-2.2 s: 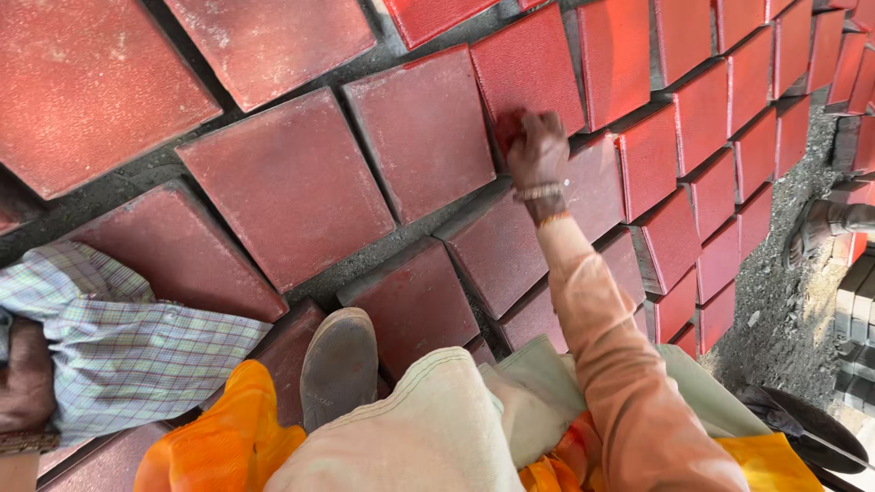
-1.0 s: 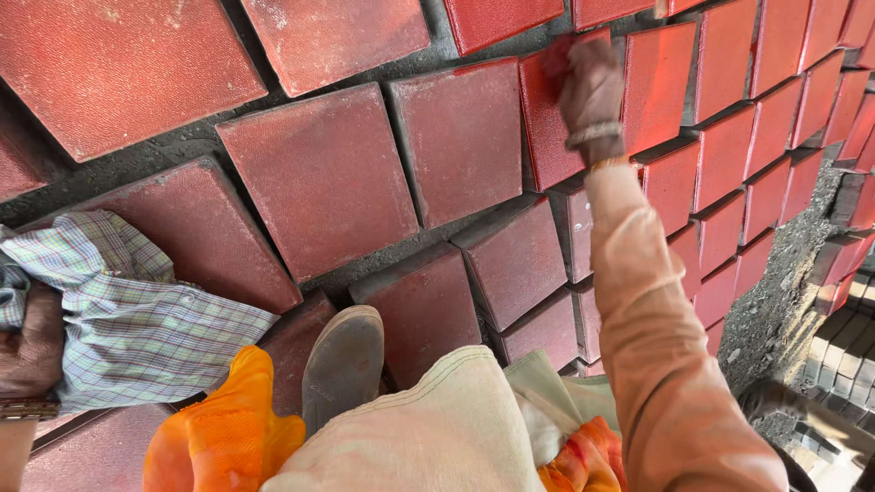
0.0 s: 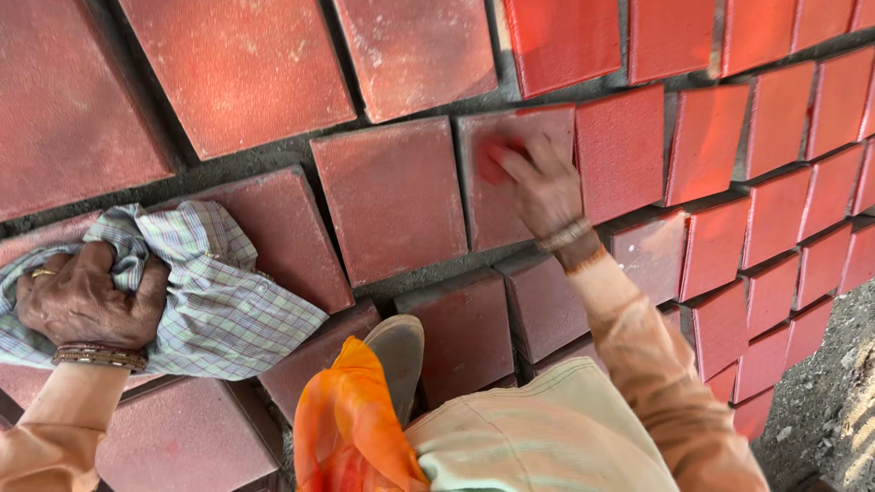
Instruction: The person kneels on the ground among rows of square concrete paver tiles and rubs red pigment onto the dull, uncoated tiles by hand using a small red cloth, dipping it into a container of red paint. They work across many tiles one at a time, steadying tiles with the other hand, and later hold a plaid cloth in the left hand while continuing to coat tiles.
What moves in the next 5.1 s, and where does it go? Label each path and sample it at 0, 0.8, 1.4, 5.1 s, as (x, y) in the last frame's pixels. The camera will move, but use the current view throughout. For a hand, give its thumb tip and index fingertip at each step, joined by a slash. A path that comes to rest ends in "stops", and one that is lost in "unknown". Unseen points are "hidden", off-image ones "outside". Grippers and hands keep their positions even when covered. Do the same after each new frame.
small red cloth: (495, 156) (475, 257) (541, 227) (544, 178)
plaid cloth: (205, 294) (187, 303) (142, 289) (163, 295)
left hand: (159, 268)/(112, 282) (149, 266)/(112, 279) (103, 250)/(51, 274) (100, 272)/(78, 274)
right hand: (522, 174)/(505, 149) (475, 291)/(467, 273) (545, 250)/(545, 239) (558, 202)/(553, 197)

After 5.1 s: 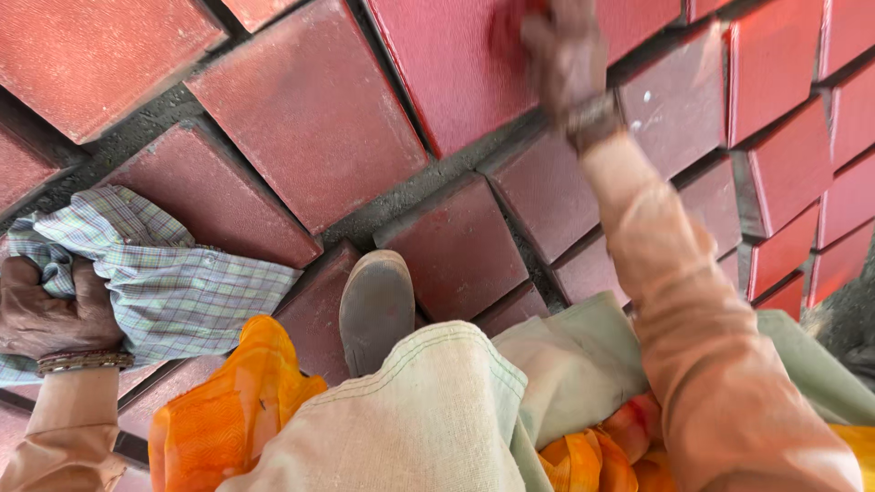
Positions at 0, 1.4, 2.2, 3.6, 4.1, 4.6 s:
small red cloth: (511, 27) outside outside outside outside outside
plaid cloth: (157, 280) (134, 268) (124, 263) (190, 262) (191, 269) (188, 277)
left hand: (83, 274)/(68, 281) (64, 230)/(27, 264) (60, 221)/(10, 259) (150, 233)/(110, 236) (154, 241)/(116, 253) (141, 248)/(104, 257)
right hand: (539, 54)/(529, 50) outside outside outside outside (283, 16)/(288, 11)

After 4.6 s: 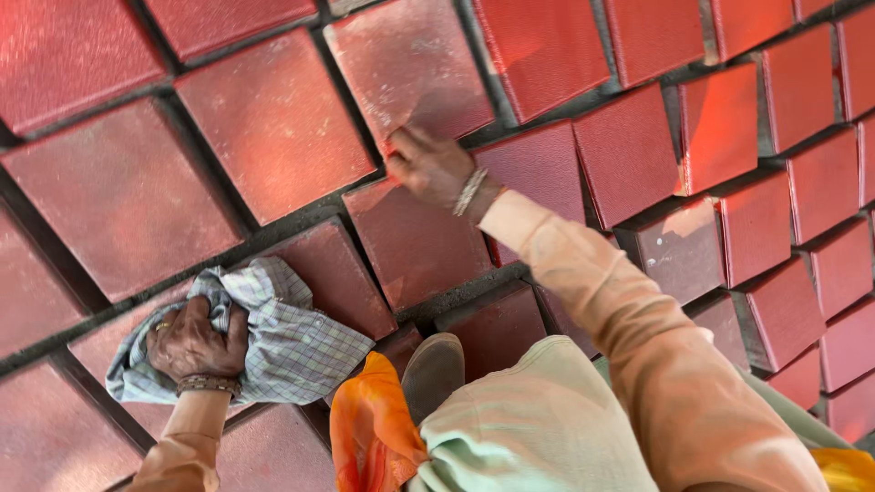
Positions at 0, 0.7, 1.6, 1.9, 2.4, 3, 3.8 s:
small red cloth: (394, 154) (489, 91) (390, 3) (327, 23) (344, 32) (378, 109) (367, 8)
left hand: (242, 309)/(209, 312) (240, 307)/(206, 309) (261, 311)/(232, 316) (266, 311)/(237, 312) stops
right hand: (403, 165)/(407, 162) (502, 108)/(502, 97) outside/(386, 3) outside (351, 19)/(354, 24) (389, 114)/(389, 117) (379, 7)/outside

